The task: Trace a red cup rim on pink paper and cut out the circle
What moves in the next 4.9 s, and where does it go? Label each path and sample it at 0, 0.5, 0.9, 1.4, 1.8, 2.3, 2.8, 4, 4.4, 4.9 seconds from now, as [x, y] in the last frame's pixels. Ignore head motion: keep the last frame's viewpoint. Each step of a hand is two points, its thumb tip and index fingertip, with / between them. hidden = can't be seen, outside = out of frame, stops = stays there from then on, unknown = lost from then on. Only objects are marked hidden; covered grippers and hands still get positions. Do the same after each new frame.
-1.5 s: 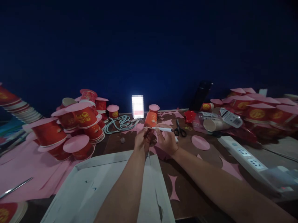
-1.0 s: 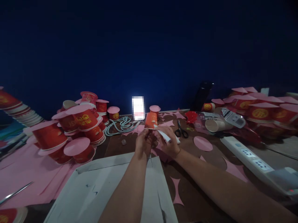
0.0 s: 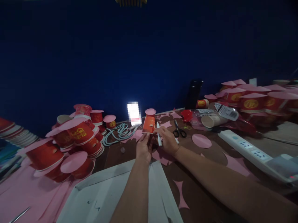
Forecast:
white marker pen: [159, 139] [159, 139] [160, 138] [158, 138] [159, 138] [158, 137] [160, 136] [160, 134] [159, 135] [163, 133]

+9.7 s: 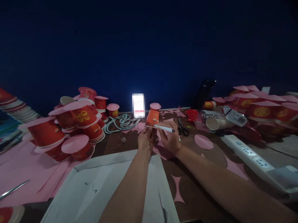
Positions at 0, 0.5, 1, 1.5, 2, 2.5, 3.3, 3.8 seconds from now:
white marker pen: [164, 128] [167, 126] [169, 126] [166, 128] [166, 127] [166, 128] [162, 134] [163, 134]
left hand: [153, 126]/[151, 128] [155, 127]/[152, 129] [150, 126]/[149, 126] [151, 126]/[150, 127] [151, 126]/[150, 127] [150, 126]/[150, 128] [146, 127]/[146, 127] unknown

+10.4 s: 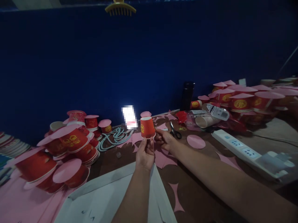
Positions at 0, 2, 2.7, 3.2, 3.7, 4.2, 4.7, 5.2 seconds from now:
red paper cup: [148, 128] [137, 136] [138, 136] stops
left hand: [146, 140]/[146, 138] [135, 136]/[136, 131] unknown
right hand: [153, 129]/[157, 133] [145, 133]/[141, 128] [146, 138]/[141, 133] [147, 136]/[142, 131] stops

